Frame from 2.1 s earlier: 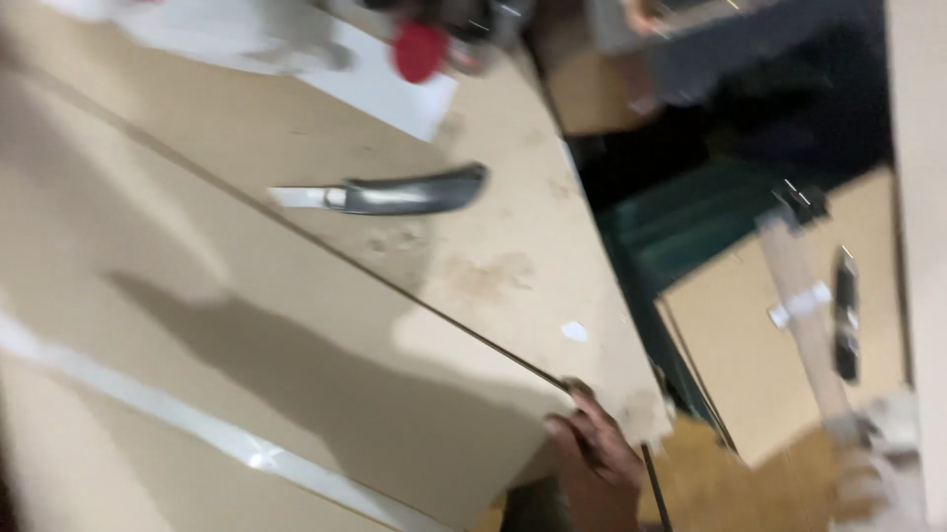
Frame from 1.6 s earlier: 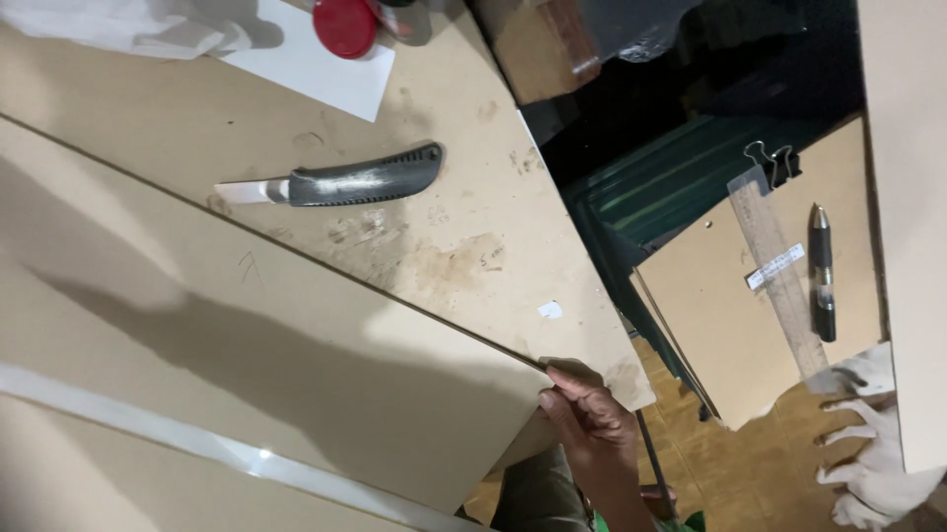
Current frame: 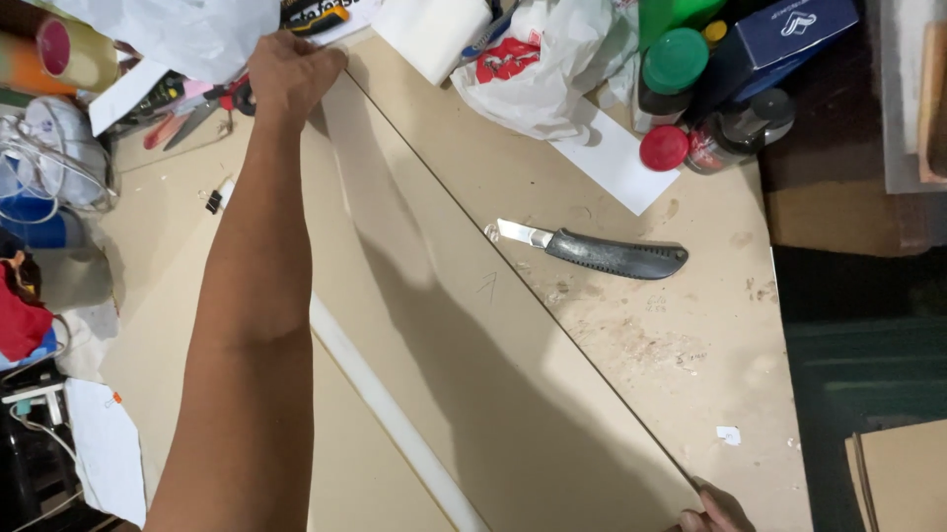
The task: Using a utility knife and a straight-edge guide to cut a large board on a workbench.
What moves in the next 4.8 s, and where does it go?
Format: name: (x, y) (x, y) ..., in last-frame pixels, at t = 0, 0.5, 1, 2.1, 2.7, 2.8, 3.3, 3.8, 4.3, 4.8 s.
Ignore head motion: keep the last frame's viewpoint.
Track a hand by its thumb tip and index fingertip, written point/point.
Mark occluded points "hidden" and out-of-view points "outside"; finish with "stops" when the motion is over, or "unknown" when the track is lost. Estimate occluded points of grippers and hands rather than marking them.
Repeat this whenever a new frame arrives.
large beige board: (318, 377) (336, 382) (335, 348) (354, 391) (351, 384) (353, 382) (352, 384) (358, 386) (358, 396) (358, 396)
left hand: (331, 65)/(317, 65) (317, 73)/(329, 74) (414, 241)/(394, 252) (462, 519)/(408, 412) (461, 528)/(406, 419) (462, 527)/(407, 418) (463, 526)/(409, 422) (467, 512)/(411, 405) (465, 524)/(408, 417) (440, 526)/(385, 417)

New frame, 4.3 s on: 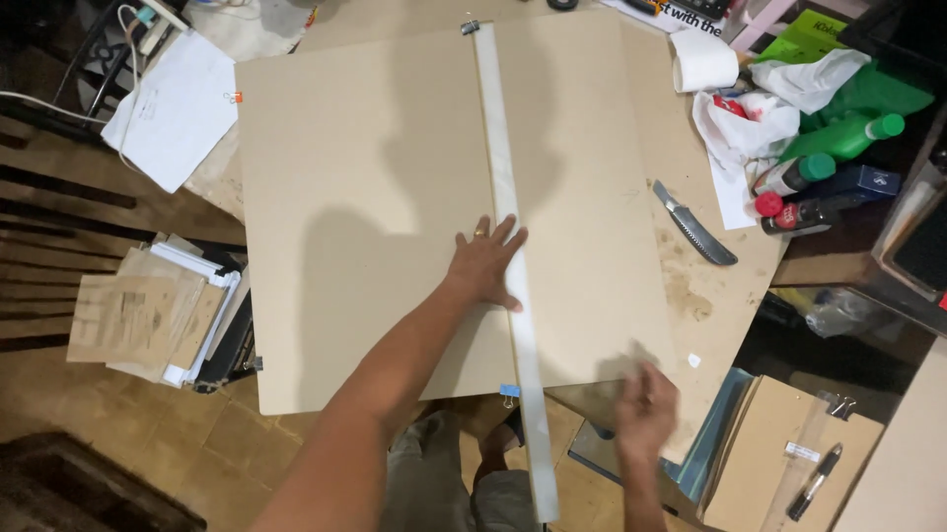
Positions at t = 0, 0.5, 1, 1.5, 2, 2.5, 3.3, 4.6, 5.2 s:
large beige board: (451, 214) (451, 214) (451, 214) (451, 214) (451, 214) (451, 214) (458, 186) (487, 200) (491, 193)
left hand: (516, 313)/(523, 233) (514, 300)/(517, 221) (514, 304)/(521, 221) (518, 313)/(523, 229) (519, 302)/(522, 228) (520, 298)/(521, 229) (513, 303)/(517, 219) (503, 314)/(501, 226) (514, 308)/(511, 222)
right hand: (629, 375)/(640, 364) (543, 236)/(547, 218) (508, 114)/(507, 92) (487, 52)/(498, 25) (487, 58)/(500, 30) (498, 149)/(509, 127) (666, 374)/(679, 363) (648, 367)/(666, 365) (652, 372)/(655, 362)

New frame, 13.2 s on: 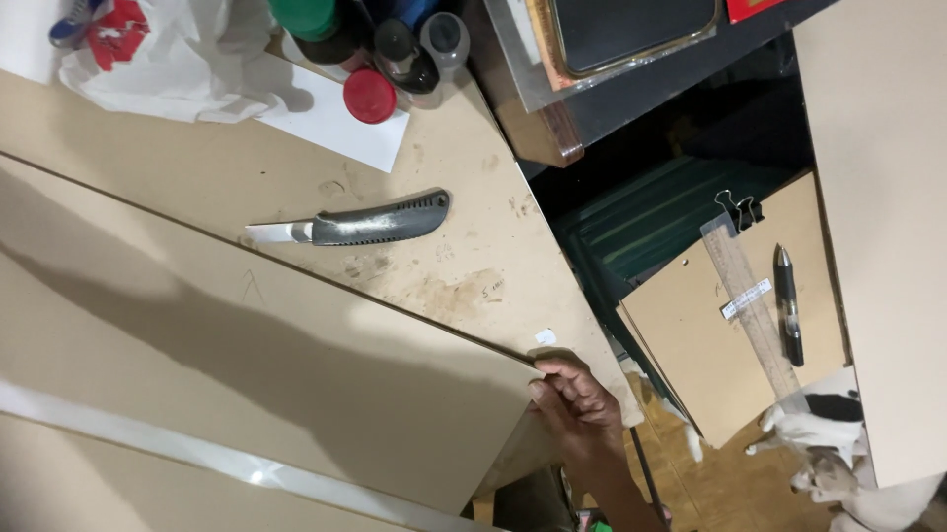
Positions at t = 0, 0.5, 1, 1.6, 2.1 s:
large beige board: (133, 421) (137, 425) (94, 472) (84, 497) (82, 500)
right hand: (536, 391)/(533, 369) (545, 392)/(533, 369) (545, 389)/(540, 369) (543, 389)/(540, 369) (555, 383)/(550, 363)

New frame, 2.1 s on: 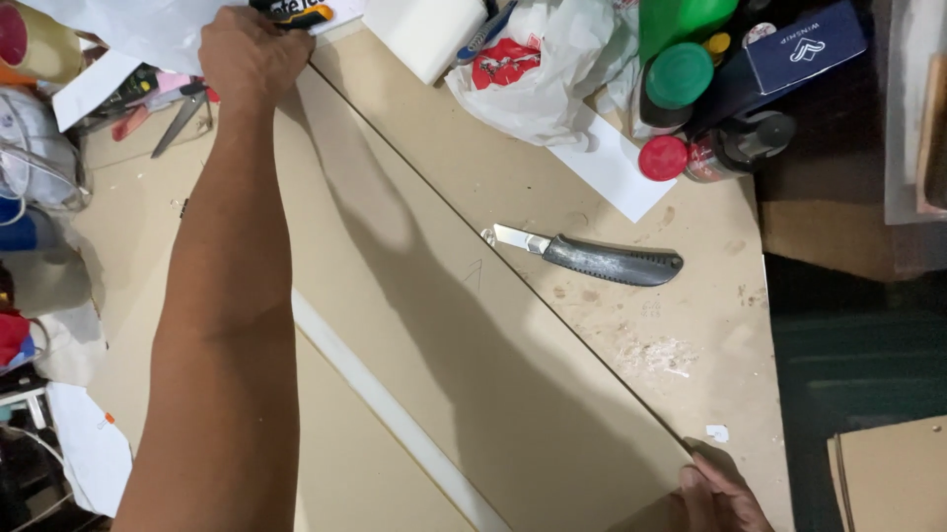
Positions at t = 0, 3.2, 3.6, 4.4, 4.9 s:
large beige board: (296, 377) (361, 379) (357, 372) (290, 409) (290, 409)
left hand: (296, 47)/(287, 46) (288, 245)/(222, 198) (293, 304)/(219, 203) (301, 294)/(224, 197) (286, 292)/(231, 217)
right hand: (690, 478)/(687, 456) (717, 462)/(698, 449) (712, 464)/(725, 436) (376, 221)/(412, 189) (306, 169)/(331, 101)

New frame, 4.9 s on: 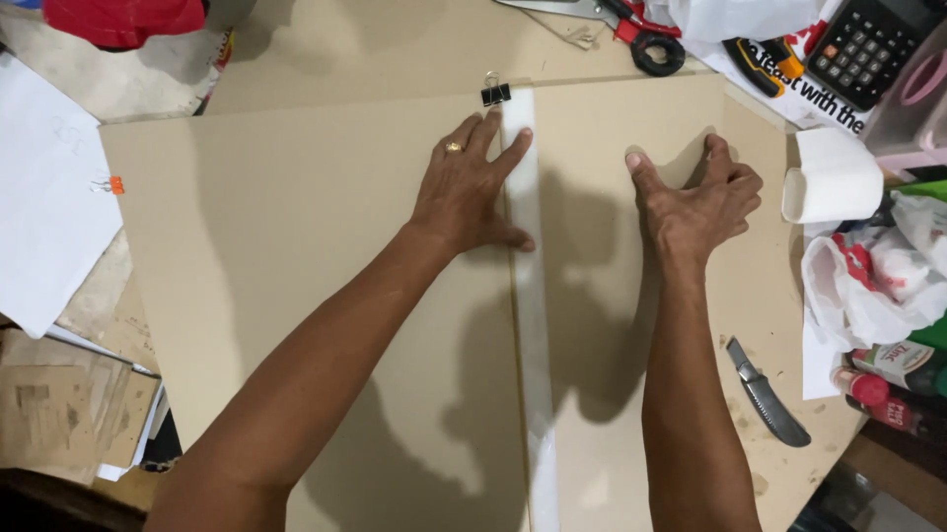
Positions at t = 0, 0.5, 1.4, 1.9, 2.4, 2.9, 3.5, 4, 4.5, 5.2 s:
large beige board: (444, 347) (433, 350) (455, 319) (439, 317) (439, 317) (439, 317) (462, 289) (461, 295) (453, 298) (447, 304)
utility knife with dark handle: (765, 396) (765, 396) (765, 396) (765, 396) (765, 396) (790, 410) stops
left hand: (531, 248)/(530, 136) (530, 252)/(538, 142) (521, 251)/(538, 139) (516, 249)/(529, 134) (513, 250)/(538, 142) (513, 243)/(520, 130) (471, 207)/(459, 159) unknown
right hand: (627, 161)/(706, 142) (712, 158)/(718, 148) (701, 224)/(708, 215) (699, 244)/(712, 231) (698, 372)/(724, 360) (811, 453)/(817, 443) (693, 525)/(686, 510) outside/(684, 524) outside/(679, 525) outside/(679, 525)

